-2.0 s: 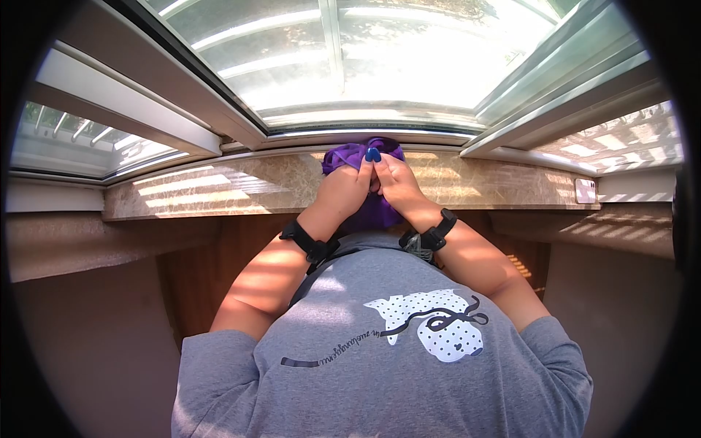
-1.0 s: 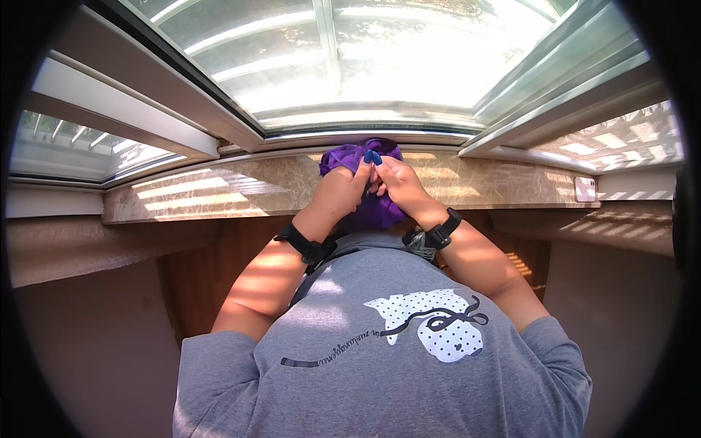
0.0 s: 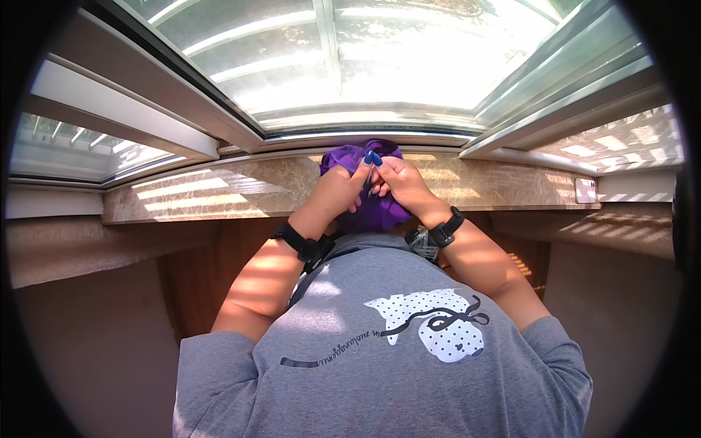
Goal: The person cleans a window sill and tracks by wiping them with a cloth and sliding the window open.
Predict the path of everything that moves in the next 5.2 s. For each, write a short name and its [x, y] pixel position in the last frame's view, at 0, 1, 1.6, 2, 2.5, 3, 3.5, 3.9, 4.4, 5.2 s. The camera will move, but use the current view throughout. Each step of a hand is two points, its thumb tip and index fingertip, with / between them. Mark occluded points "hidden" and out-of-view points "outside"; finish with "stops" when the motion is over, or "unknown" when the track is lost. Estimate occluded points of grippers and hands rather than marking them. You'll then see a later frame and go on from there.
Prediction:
purple cloth: [366, 186] [366, 187] [365, 186] [365, 186] [364, 186] [339, 190] [332, 190] [347, 187] [379, 186] [356, 186]
left hand: [369, 159]/[368, 181] [377, 164]/[367, 189] [365, 156]/[358, 196] [360, 156]/[359, 194] [357, 156]/[365, 180] [325, 165]/[329, 201] [320, 174]/[318, 207] [344, 174]/[337, 200] [379, 173]/[367, 190] [351, 160]/[344, 183]
right hand: [376, 162]/[373, 179] [375, 171]/[372, 179] [373, 168]/[372, 179] [373, 168]/[372, 180] [371, 168]/[370, 180] [339, 175]/[346, 181] [332, 179]/[339, 179] [352, 183]/[350, 174] [388, 175]/[390, 166] [362, 163]/[362, 154]

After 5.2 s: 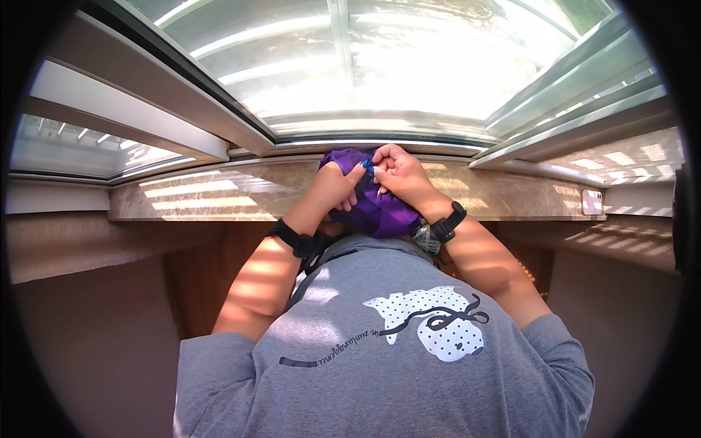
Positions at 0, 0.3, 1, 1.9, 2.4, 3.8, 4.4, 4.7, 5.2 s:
purple cloth: [367, 194] [364, 193] [393, 193] [393, 196] [368, 196] stops
left hand: [363, 167]/[355, 190] [359, 165]/[351, 189] [397, 164]/[381, 190] [399, 157]/[387, 188] [362, 161]/[356, 184] [367, 169]/[355, 188] [367, 168]/[355, 189] [364, 165]/[353, 188] [362, 160]/[355, 184]
right hand: [373, 171]/[374, 162] [370, 172]/[369, 163] [406, 172]/[407, 162] [406, 168]/[401, 156] [367, 169]/[362, 155] [371, 168]/[364, 161] [370, 175]/[363, 161] stops

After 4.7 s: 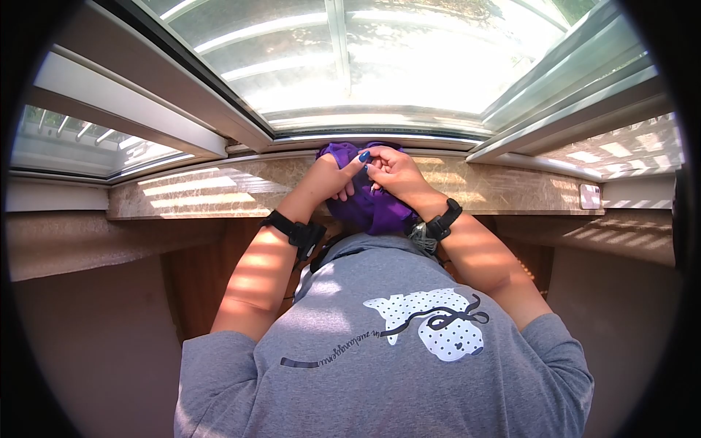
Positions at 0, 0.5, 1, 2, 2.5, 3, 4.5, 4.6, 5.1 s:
purple cloth: [365, 189] [365, 189] [365, 188] [386, 189] [388, 190] [389, 190] [392, 189] [393, 189] [384, 189]
left hand: [362, 159]/[351, 182] [360, 154]/[353, 178] [359, 154]/[353, 177] [387, 156]/[375, 176] [392, 155]/[373, 176] [395, 157]/[385, 172] [385, 145]/[370, 166] [385, 145]/[369, 166] [377, 151]/[361, 175]
right hand: [366, 169]/[361, 156] [367, 170]/[363, 155] [367, 170]/[363, 155] [398, 172]/[394, 155] [397, 181]/[396, 156] [399, 184]/[396, 158] [440, 139]/[430, 153] [445, 138]/[434, 152] [437, 131]/[433, 155]

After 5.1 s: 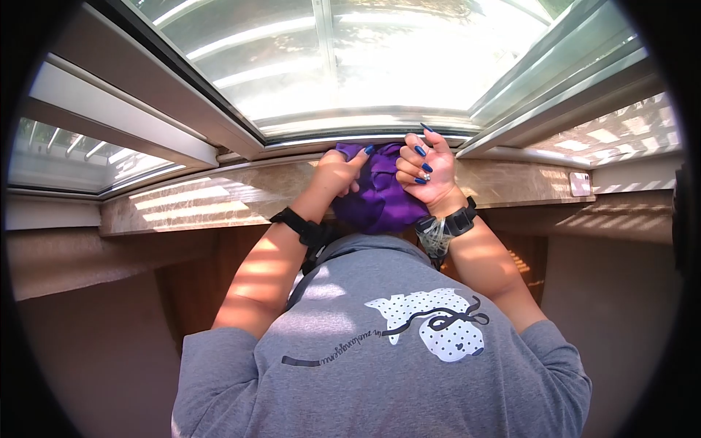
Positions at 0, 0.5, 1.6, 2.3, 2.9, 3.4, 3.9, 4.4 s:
purple cloth: [377, 189] [333, 191] [433, 179] [390, 180] [336, 179] [431, 177] [522, 184] [485, 182]
left hand: [368, 152]/[354, 177] [321, 155]/[310, 180] [440, 197]/[439, 169] [396, 208]/[380, 175] [347, 207]/[334, 168] [438, 217]/[435, 175] [520, 213]/[525, 185] [484, 212]/[478, 185]
right hand: [428, 129]/[425, 153] [368, 126]/[367, 151] [445, 212]/[443, 179] [406, 215]/[398, 180] [351, 213]/[341, 171] [441, 218]/[437, 180] [519, 213]/[527, 186] [486, 213]/[492, 187]

